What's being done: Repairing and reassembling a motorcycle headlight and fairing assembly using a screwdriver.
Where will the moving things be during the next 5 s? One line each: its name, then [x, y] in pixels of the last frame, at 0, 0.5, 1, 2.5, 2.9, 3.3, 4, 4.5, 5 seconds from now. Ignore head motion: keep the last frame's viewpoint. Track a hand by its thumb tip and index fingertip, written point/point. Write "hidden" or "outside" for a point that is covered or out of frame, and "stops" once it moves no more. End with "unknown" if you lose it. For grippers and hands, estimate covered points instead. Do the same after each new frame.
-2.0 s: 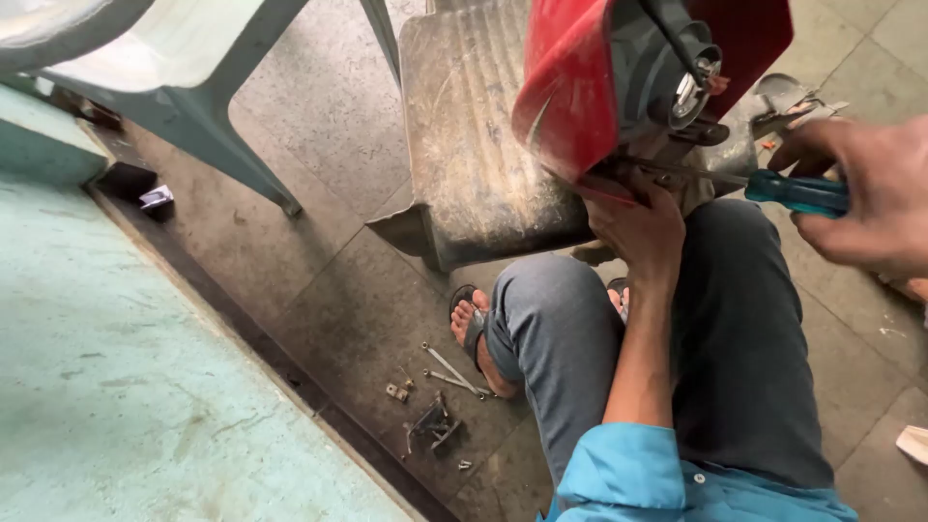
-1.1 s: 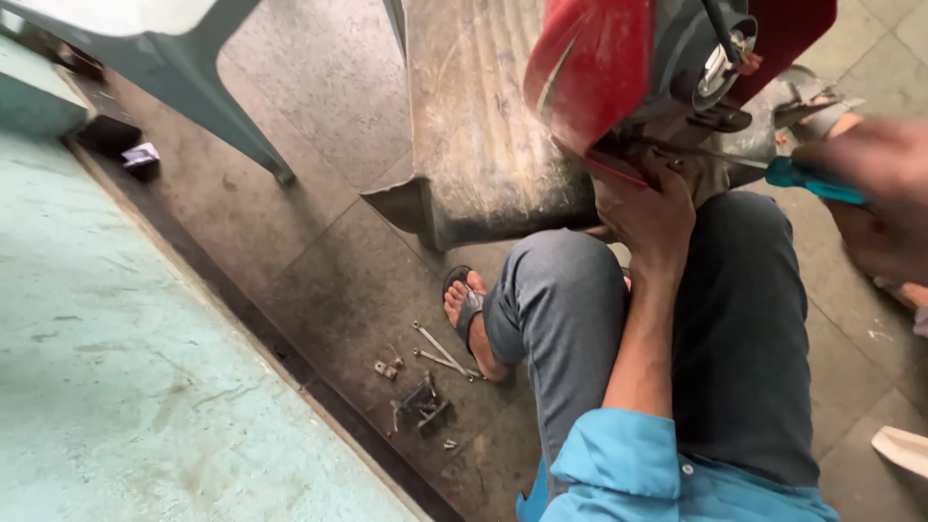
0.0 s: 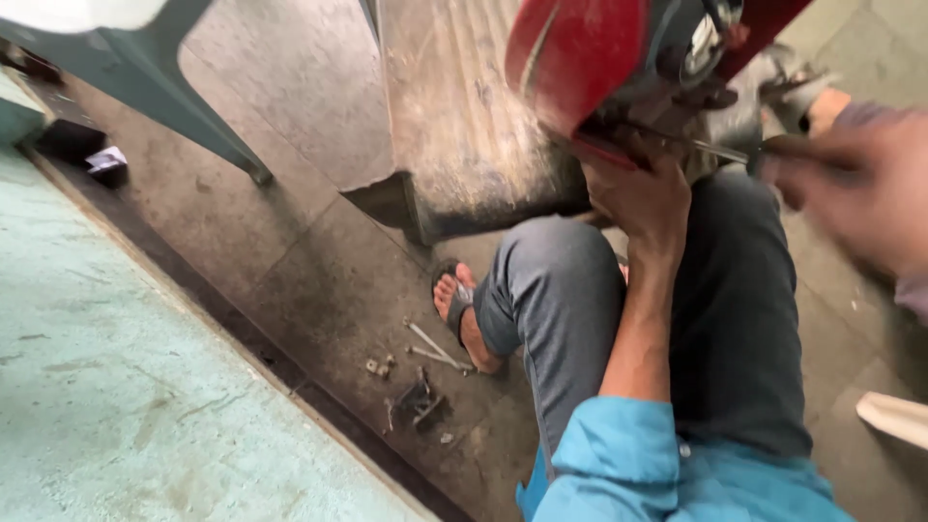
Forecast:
teal-handled screwdriver: [754, 160] [750, 151] [747, 162] [741, 151] [767, 148] [847, 101] [685, 117] [701, 90] [752, 164]
red motorcycle headlight fairing: [655, 36] [650, 34] [644, 44] outside outside outside outside outside outside
dirty brown rag: [699, 157] [699, 157] [699, 157] [699, 157] [699, 157] [699, 157] [666, 169] [696, 163] [671, 163]
left hand: [638, 133]/[564, 121] [629, 131]/[587, 120] [624, 130]/[592, 123] [624, 141]/[584, 132] [609, 139]/[556, 130] [611, 128]/[536, 117] [620, 118]/[565, 125] [669, 169]/[661, 124] [685, 152]/[633, 123]
right hand: [770, 166]/[776, 151] [818, 165]/[770, 123] [754, 179]/[755, 142] [788, 182]/[732, 136] [787, 167]/[773, 115] [800, 139]/[808, 136] [656, 141]/[670, 141] [685, 114]/[672, 120] [791, 187]/[806, 154]

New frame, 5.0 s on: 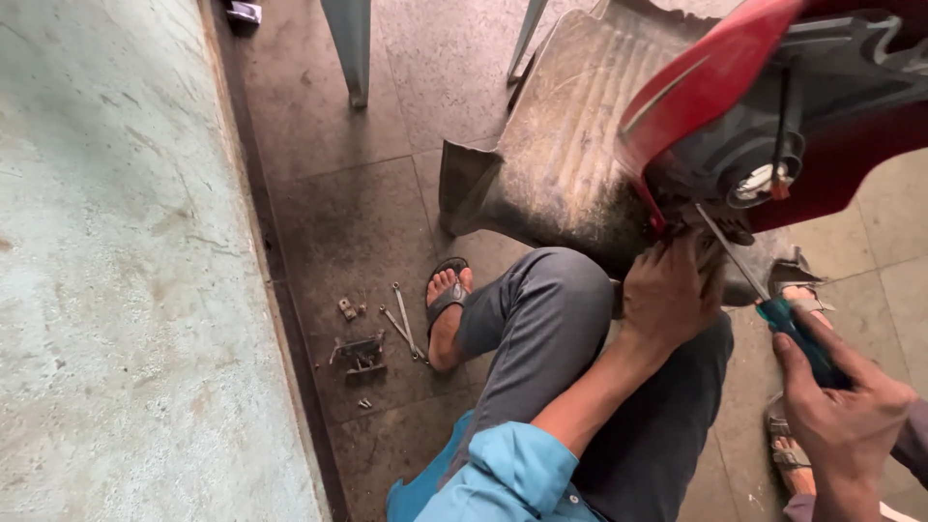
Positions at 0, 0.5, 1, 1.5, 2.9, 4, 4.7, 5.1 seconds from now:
teal-handled screwdriver: [766, 303] [750, 295] [752, 287] [762, 274] [777, 302] [774, 336] [805, 325] [787, 313]
red motorcycle headlight fairing: [783, 109] [766, 111] [773, 107] [767, 119] [801, 90] [807, 74] [804, 97] [799, 101]
dirty brown rag: [710, 258] hidden hidden hidden hidden [736, 277] hidden hidden
left hand: [719, 265]/[694, 219] [733, 263]/[721, 217] [729, 261]/[720, 218] [724, 252]/[710, 209] [710, 263]/[706, 258] [734, 225]/[723, 215] [764, 251]/[725, 233] [765, 247]/[727, 236]
right hand: [786, 336]/[810, 317] [762, 332]/[779, 315] [766, 328]/[782, 297] [773, 304]/[774, 267] [778, 324]/[793, 297] [772, 356]/[790, 332] [812, 354]/[833, 334] [791, 343]/[811, 320]

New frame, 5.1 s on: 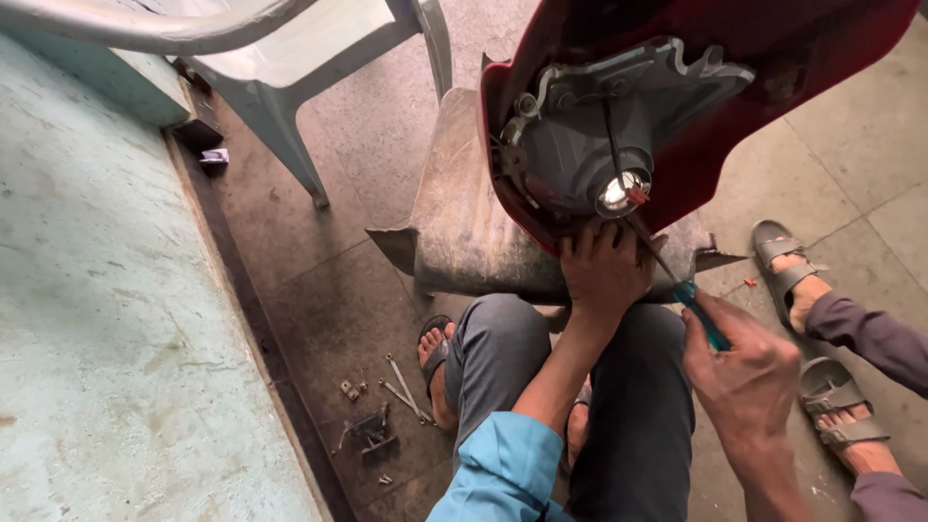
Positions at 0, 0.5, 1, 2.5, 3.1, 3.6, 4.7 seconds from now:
teal-handled screwdriver: [680, 289] [675, 290] [677, 291] [696, 276] [676, 291] [685, 286] [702, 270]
red motorcycle headlight fairing: [641, 104] [640, 104] [639, 109] [662, 112] [644, 138] [630, 138] [622, 132]
right hand: [690, 315]/[702, 289] [684, 316]/[695, 293] [686, 317]/[700, 294] [715, 273]/[716, 294] [710, 340]/[684, 305] [690, 310]/[730, 266] [738, 277]/[756, 245]

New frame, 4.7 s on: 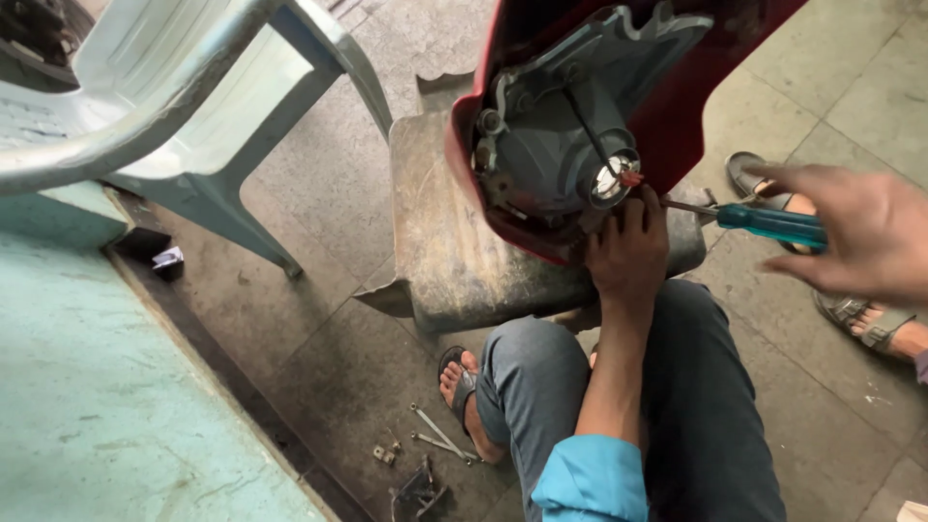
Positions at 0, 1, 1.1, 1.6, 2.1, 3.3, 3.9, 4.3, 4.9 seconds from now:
teal-handled screwdriver: [724, 215] [718, 212] [714, 205] [714, 209] [717, 200] [716, 202] [714, 199] [714, 199] [722, 188]
red motorcycle headlight fairing: [594, 101] [576, 112] [574, 105] [581, 95] [580, 93] [563, 114] [546, 115] [549, 108] [561, 111]
right hand: [766, 211]/[771, 171] [799, 237]/[738, 229] [778, 228]/[740, 204] [757, 226]/[752, 206] [772, 188]/[760, 198] [800, 218]/[743, 199] [743, 222]/[727, 188] [766, 224]/[721, 191] [760, 206]/[743, 171]

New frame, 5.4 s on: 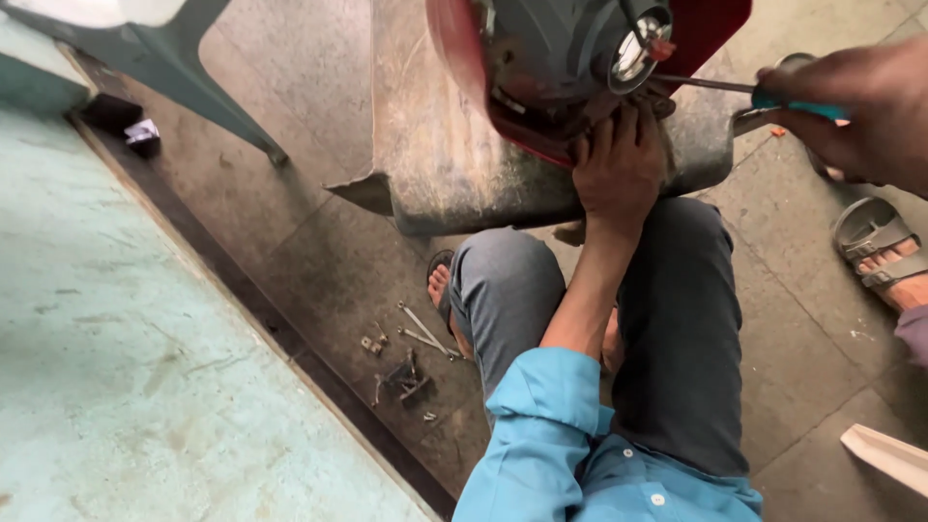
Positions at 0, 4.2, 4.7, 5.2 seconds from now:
red motorcycle headlight fairing: [573, 43] [606, 18] outside outside
left hand: [645, 116]/[637, 100] [661, 104]/[653, 80] [657, 112]/[647, 90] [650, 106]/[632, 82]
right hand: [780, 126]/[763, 84] [783, 155]/[793, 91] [796, 105]/[750, 67] [783, 103]/[764, 62]

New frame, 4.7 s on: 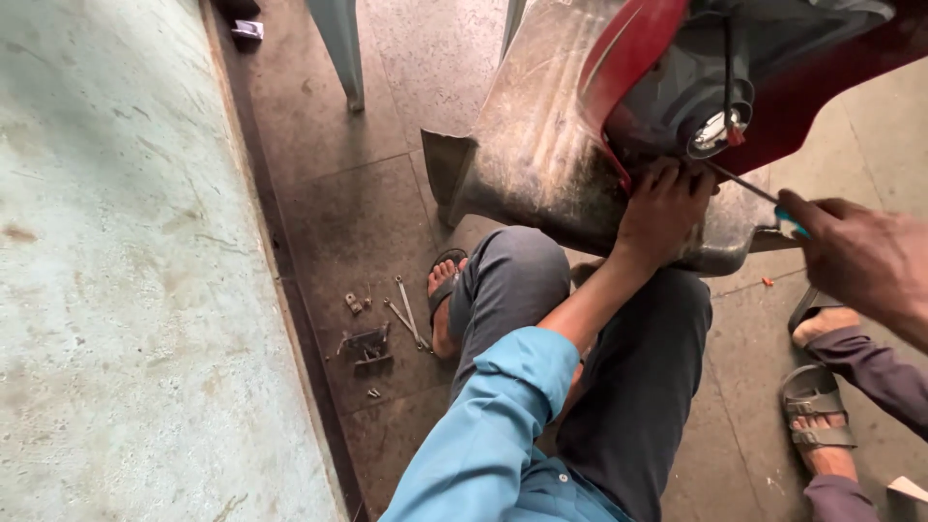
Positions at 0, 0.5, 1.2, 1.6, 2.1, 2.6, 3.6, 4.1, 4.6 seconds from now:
teal-handled screwdriver: [782, 210] [791, 211] [789, 205] [789, 249] [738, 172] [702, 185] [735, 242] [726, 217] [714, 216]
red motorcycle headlight fairing: [718, 65] [700, 83] [719, 34] [756, 4] outside [772, 8] outside outside [739, 14]
dirty brown rag: hidden hidden hidden hidden [698, 163] [679, 191] [672, 209] stops
left hand: [700, 197]/[700, 176] [696, 190]/[691, 164] [704, 180]/[702, 156] [703, 198]/[704, 161] [696, 201]/[700, 186] [674, 195]/[679, 185] [621, 154]/[621, 136] [627, 149]/[623, 136] [637, 162]/[589, 120]
right hand: [808, 238]/[785, 194] [796, 237]/[794, 198] [801, 232]/[808, 217] [761, 271]/[768, 258] [701, 189]/[713, 198] [681, 202]/[696, 180] [757, 270]/[760, 253] [728, 246]/[752, 225] [725, 245]/[745, 226]

